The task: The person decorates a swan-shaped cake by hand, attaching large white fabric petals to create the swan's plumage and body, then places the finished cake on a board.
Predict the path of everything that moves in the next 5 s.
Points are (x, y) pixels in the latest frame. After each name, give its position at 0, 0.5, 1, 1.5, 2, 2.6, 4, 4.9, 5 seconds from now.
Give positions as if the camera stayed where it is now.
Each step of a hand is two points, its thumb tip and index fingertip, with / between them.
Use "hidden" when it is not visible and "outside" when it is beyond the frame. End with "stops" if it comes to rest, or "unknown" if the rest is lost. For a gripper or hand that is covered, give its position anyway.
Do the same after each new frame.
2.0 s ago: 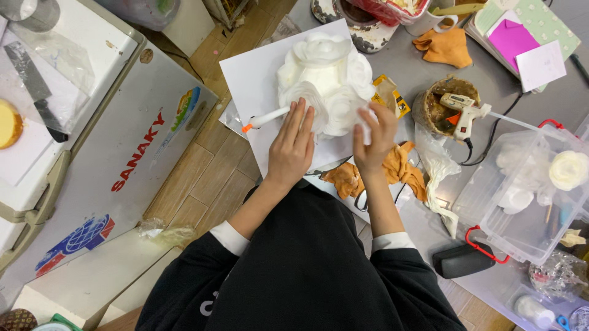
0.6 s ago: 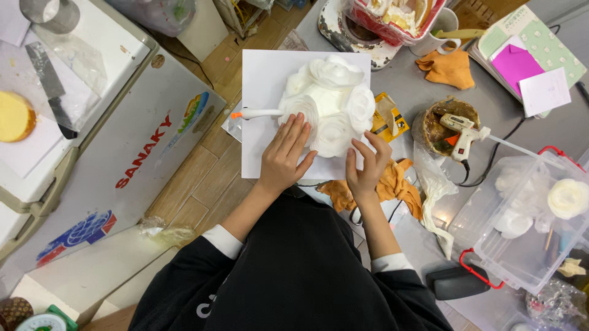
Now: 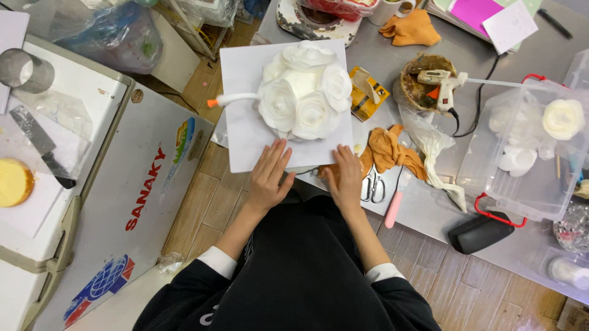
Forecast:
white swan cake on square board: (302, 92) (295, 102) (251, 94) (231, 80) (238, 91) (252, 125) (229, 136) stops
large white rose flower: (518, 159) (518, 159) (518, 159) (518, 159) (498, 134) (400, 200) (165, 180) (144, 178) (140, 177)
left hand: (294, 170)/(288, 147) (312, 192)/(306, 173) (270, 169)/(246, 155) (274, 163)/(257, 144) (275, 186)/(260, 168) (253, 176)/(243, 157) (240, 179)/(234, 174) (227, 173)/(205, 150) (226, 172)/(204, 147)
right hand: (327, 167)/(335, 150) (336, 195)/(333, 189) (364, 205)/(360, 201) (480, 167)/(485, 159) (478, 146)/(486, 130) (416, 173)/(424, 142) (256, 143)/(255, 135) (250, 148)/(237, 142) (247, 150)/(233, 143)

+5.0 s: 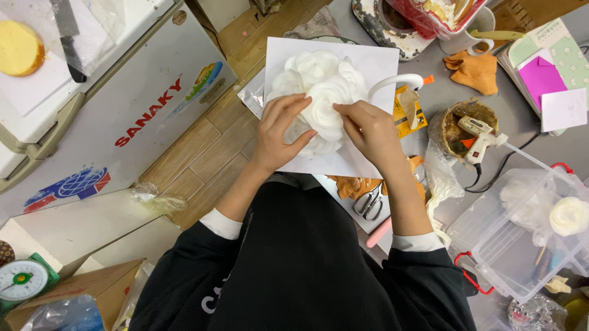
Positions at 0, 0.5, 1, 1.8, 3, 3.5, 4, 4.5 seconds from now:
white swan cake on square board: (318, 99) (315, 96) (320, 94) (316, 93) (316, 93) (306, 92) (292, 97) (288, 101)
large white rose flower: (328, 107) (321, 102) (322, 102) (321, 97) (317, 98) (313, 101) (312, 89) (312, 94)
left hand: (317, 132)/(310, 99) (328, 129)/(323, 103) (339, 134)/(324, 103) (330, 124)/(327, 102) (319, 124)/(318, 102) (313, 128)/(309, 100) (289, 135)/(271, 129) (280, 125)/(270, 123)
right hand: (345, 119)/(337, 106) (339, 128)/(351, 112) (331, 127)/(347, 117) (339, 119)/(346, 117) (343, 120)/(346, 117) (313, 113)/(308, 90) (293, 122)/(297, 114) (296, 117)/(298, 114)

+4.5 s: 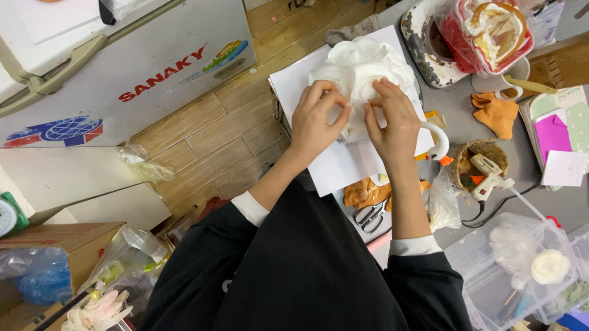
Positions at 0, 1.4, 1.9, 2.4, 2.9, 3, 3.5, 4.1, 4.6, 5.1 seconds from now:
white swan cake on square board: (362, 86) (371, 89) (374, 89) (368, 86) (367, 87) (368, 87) (382, 82) (371, 92) (380, 94) (383, 89)
large white rose flower: (373, 87) (373, 90) (377, 89) (379, 83) (380, 84) (389, 83) stops
left hand: (349, 108)/(342, 104) (332, 101)/(333, 82) (316, 95)/(319, 75) (316, 100)/(312, 65) (309, 107)/(305, 66) (298, 111)/(300, 69) (318, 125)/(319, 94) (324, 151)/(317, 115) (355, 141)/(330, 85) (345, 148)/(319, 94)
right hand: (368, 105)/(373, 101) (383, 110)/(378, 87) (384, 106)/(382, 83) (355, 98)/(382, 62) (362, 99)/(385, 66) (373, 107)/(388, 75) (377, 148)/(399, 137) (402, 143)/(417, 133) (428, 132)/(421, 104) (389, 161)/(407, 147)

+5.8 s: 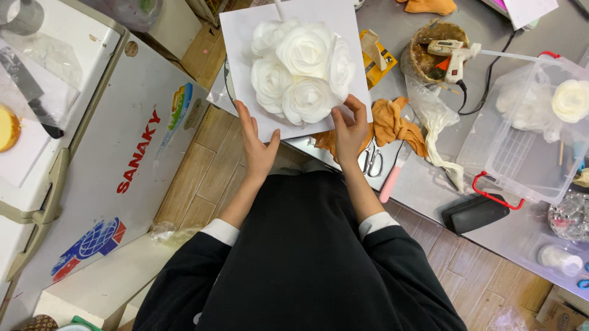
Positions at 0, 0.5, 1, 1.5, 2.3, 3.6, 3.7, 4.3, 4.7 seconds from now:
white swan cake on square board: (302, 72) (299, 68) (307, 69) (304, 70) (304, 72) (324, 74) (324, 70) (306, 52) (305, 57)
large white rose flower: (306, 52) (306, 52) (306, 52) (306, 52) (319, 59) (327, 37) stops
left hand: (278, 131)/(239, 102) (279, 129)/(243, 100) (288, 70)/(264, 35) (292, 63)/(288, 50) (328, 78)/(336, 38) (239, 71)/(264, 44) (236, 83)/(257, 49) (265, 101)/(268, 66) (264, 103)/(264, 68)
right hand: (334, 109)/(345, 96) (341, 105)/(348, 95) (344, 83)/(345, 38) (352, 85)/(350, 40) (349, 84)/(345, 45) (405, 77)/(404, 52) (419, 72)/(409, 44) (333, 74)/(342, 47) (281, 66)/(273, 63)

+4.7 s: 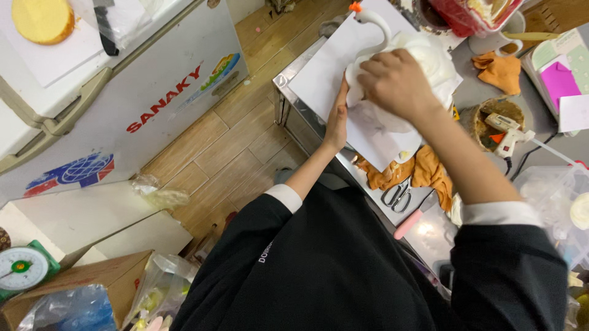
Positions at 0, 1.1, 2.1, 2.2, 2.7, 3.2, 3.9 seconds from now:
white swan cake on square board: (402, 83) (407, 92) (434, 101) (436, 101) (430, 100) stops
large white rose flower: (425, 61) (425, 61) (426, 79) stops
left hand: (339, 107)/(343, 73) (345, 109)/(343, 70) (396, 132)/(397, 86) (397, 131)/(397, 87) (398, 131)/(395, 85) (405, 133)/(401, 86) (350, 93)/(341, 72)
right hand: (371, 80)/(365, 75) (431, 72)/(416, 62) (431, 98)/(436, 93) (431, 81)/(436, 69) (418, 96)/(430, 89) (429, 93)/(433, 85) (419, 100)/(415, 70)

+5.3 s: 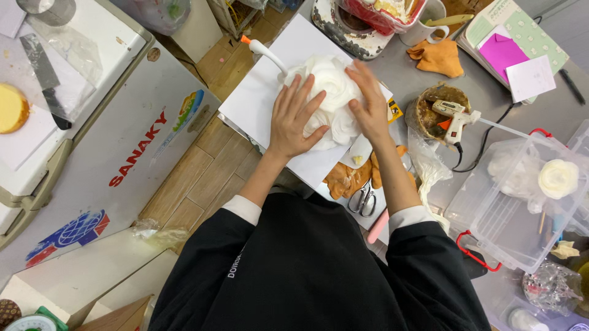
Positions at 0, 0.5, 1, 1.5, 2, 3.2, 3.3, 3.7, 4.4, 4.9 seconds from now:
white swan cake on square board: (327, 101) (324, 104) (323, 108) (322, 106) (324, 74) (317, 55) (317, 57) (315, 60) (324, 59) (326, 55)
large white rose flower: (331, 85) (331, 85) (331, 85) (331, 85) (331, 85) (331, 85) (331, 85) (331, 85) (331, 85) (331, 31)
left hand: (329, 124)/(324, 92) (327, 126)/(329, 97) (322, 125)/(322, 95) (268, 140)/(264, 122) (284, 154)/(282, 139) (314, 123)/(309, 104) (311, 123)/(307, 115) (308, 128)/(308, 109) (317, 84)/(318, 56) (327, 44)/(323, 41)
right hand: (354, 98)/(350, 70) (371, 98)/(368, 73) (365, 95)/(362, 70) (377, 109)/(390, 84) (357, 140)/(367, 127) (326, 109)/(371, 77) (325, 110)/(363, 86) (333, 119)/(340, 121) (359, 102)/(373, 91) (357, 100)/(369, 87)

